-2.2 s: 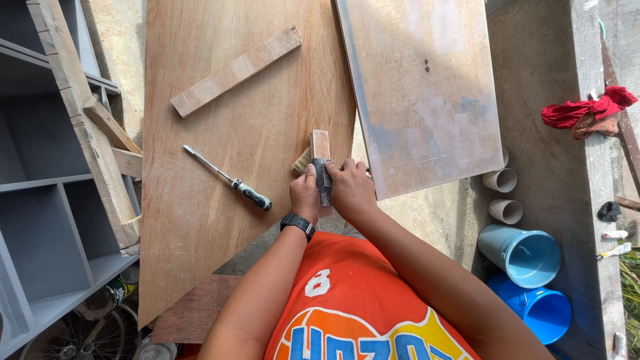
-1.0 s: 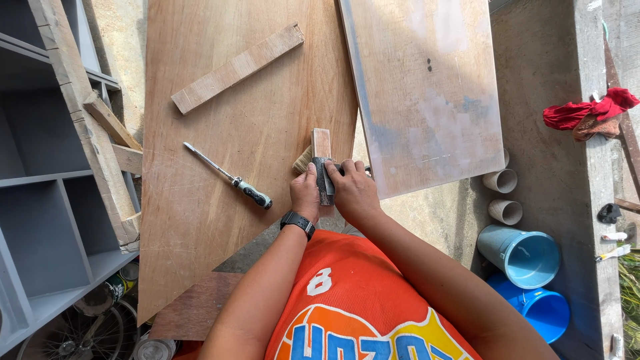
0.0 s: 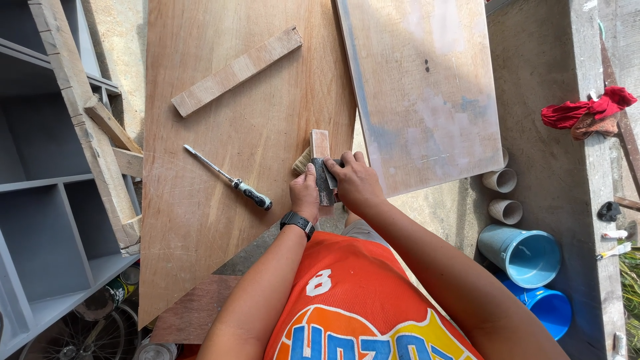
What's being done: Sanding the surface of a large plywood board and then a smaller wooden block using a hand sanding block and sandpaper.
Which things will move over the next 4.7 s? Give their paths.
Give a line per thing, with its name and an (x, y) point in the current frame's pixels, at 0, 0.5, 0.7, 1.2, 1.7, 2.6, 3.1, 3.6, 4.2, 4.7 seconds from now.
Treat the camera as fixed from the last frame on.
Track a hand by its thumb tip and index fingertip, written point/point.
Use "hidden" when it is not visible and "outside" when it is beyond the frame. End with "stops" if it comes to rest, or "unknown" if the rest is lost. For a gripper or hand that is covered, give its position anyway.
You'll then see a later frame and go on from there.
flat metal scraper blade: (331, 175) (341, 190) (338, 194) (334, 189) (332, 186) (336, 188) (331, 187) (340, 185) (331, 185) (327, 188)
right hand: (338, 192)/(327, 160) (350, 204)/(337, 178) (348, 199)/(332, 181) (343, 196)/(331, 179) (341, 193)/(329, 175) (342, 194)/(330, 179) (340, 192)/(328, 177) (346, 193)/(333, 175) (339, 193)/(327, 176) (339, 189)/(328, 173)

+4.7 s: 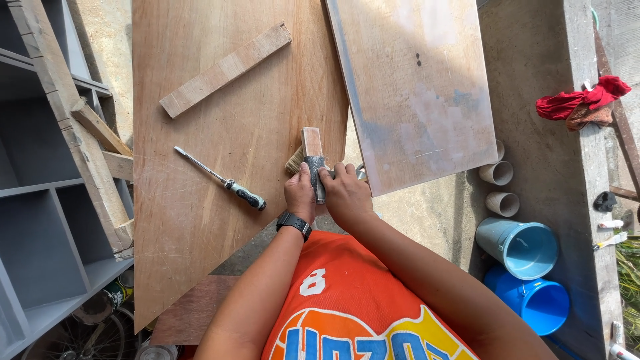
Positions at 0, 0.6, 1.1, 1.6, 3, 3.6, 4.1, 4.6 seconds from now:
flat metal scraper blade: (322, 186) (328, 186) (324, 186) (335, 186) (330, 192) stops

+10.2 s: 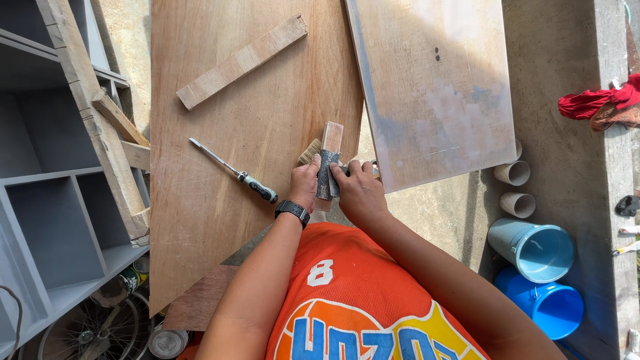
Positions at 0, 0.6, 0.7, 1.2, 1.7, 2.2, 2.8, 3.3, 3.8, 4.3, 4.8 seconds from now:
flat metal scraper blade: (335, 181) (331, 181) (336, 178) (338, 177) (339, 175) (336, 174) (342, 176) (339, 167) (338, 177) (337, 177) (331, 176)
right hand: (347, 186)/(334, 166) (343, 187)/(333, 164) (342, 189)/(338, 161) (347, 183)/(336, 163) (350, 177)/(336, 160) (342, 179)/(334, 161) (345, 185)/(336, 161) (338, 181)/(337, 154) (344, 185)/(335, 164) stops

